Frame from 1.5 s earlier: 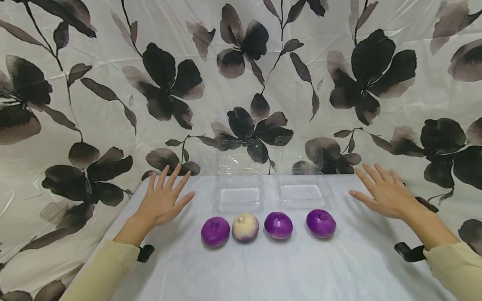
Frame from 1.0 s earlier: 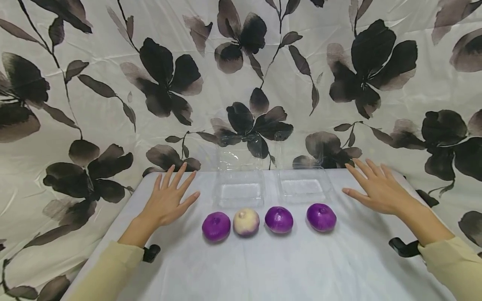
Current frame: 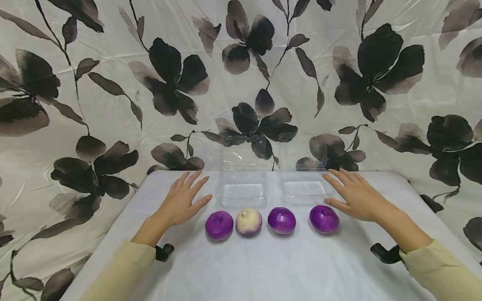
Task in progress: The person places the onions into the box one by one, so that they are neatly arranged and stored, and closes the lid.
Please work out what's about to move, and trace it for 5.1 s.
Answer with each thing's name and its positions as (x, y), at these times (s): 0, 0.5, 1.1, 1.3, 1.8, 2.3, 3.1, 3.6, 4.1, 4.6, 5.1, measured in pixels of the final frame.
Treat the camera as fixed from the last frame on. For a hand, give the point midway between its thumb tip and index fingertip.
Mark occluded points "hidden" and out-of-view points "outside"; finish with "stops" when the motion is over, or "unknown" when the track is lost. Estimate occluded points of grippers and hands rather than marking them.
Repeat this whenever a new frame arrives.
white and purple onion: (249, 222) (249, 222) (249, 222) (249, 222) (249, 222) (249, 222) (248, 222) (249, 220) (249, 211) (247, 201) (242, 191)
left hand: (203, 186) (204, 187) (206, 184) (206, 184) (209, 187) (212, 189) stops
right hand: (315, 187) (300, 188) (279, 194) (271, 198) (253, 208) (241, 216) (239, 220) (240, 219) (239, 210) (238, 199) (233, 189)

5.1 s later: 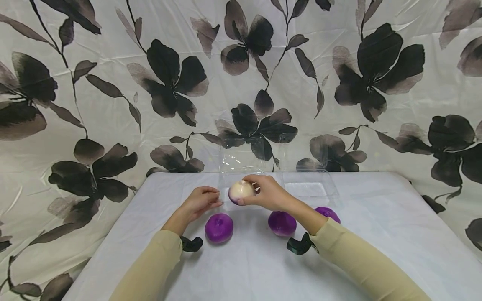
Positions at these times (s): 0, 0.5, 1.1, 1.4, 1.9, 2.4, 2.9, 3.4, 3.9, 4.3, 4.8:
white and purple onion: (242, 193) (238, 185) (234, 181) (234, 183) (232, 189) stops
right hand: (233, 191) (229, 183) (227, 178) (227, 181) (225, 188) (226, 189) (230, 184) (232, 188) (229, 199) (225, 210) (218, 221)

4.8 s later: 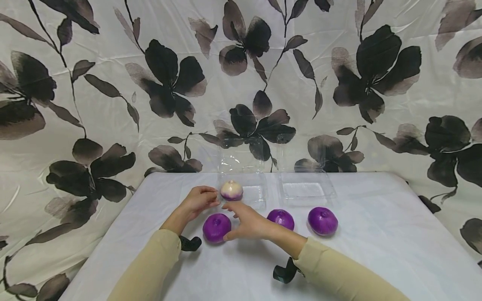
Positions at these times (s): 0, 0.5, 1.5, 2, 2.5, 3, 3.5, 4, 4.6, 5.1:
purple onion: (217, 228) (217, 228) (217, 228) (217, 228) (218, 224) (225, 213) (242, 195) (255, 184) (254, 185) (252, 189)
right hand: (216, 221) (210, 224) (209, 225) (209, 226) (210, 222) (218, 212) (235, 194) (248, 182) (246, 184) (244, 188)

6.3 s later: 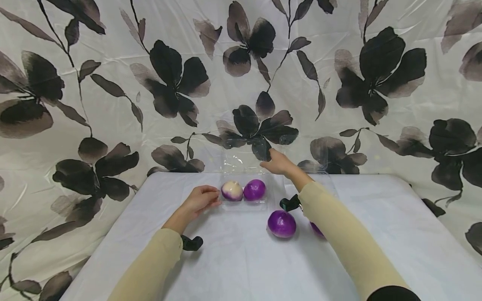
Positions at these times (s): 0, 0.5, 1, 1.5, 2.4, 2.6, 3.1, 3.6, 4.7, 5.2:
right hand: (258, 156) (255, 156) (258, 151) (260, 158) (258, 180) (258, 183) (259, 186) (261, 188) stops

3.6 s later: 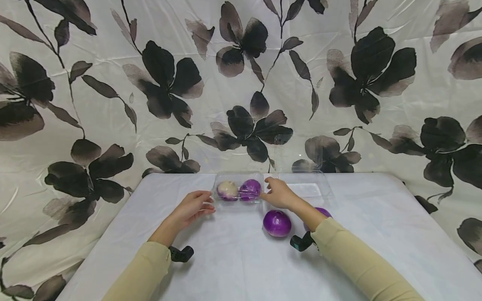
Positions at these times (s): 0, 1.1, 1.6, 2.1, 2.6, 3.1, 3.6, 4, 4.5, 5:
left hand: (206, 194) (207, 195) (206, 195) (206, 195) (205, 194) (201, 195) (209, 191) (233, 183) (253, 175) (264, 179)
right hand: (256, 187) (254, 189) (255, 190) (255, 190) (258, 186) (270, 187) (294, 190) (310, 195) (316, 205) (313, 214)

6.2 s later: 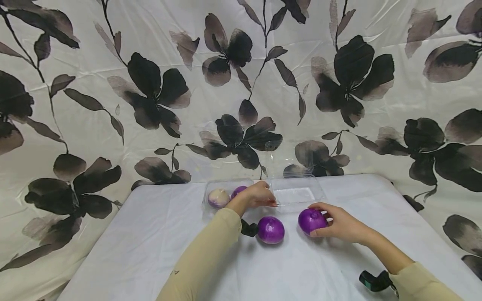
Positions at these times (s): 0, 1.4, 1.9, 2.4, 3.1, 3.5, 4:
purple onion: (313, 222) (289, 189) (286, 191) stops
right hand: (301, 218) (279, 186) (277, 189) (275, 189) (271, 197) (272, 212) (265, 226)

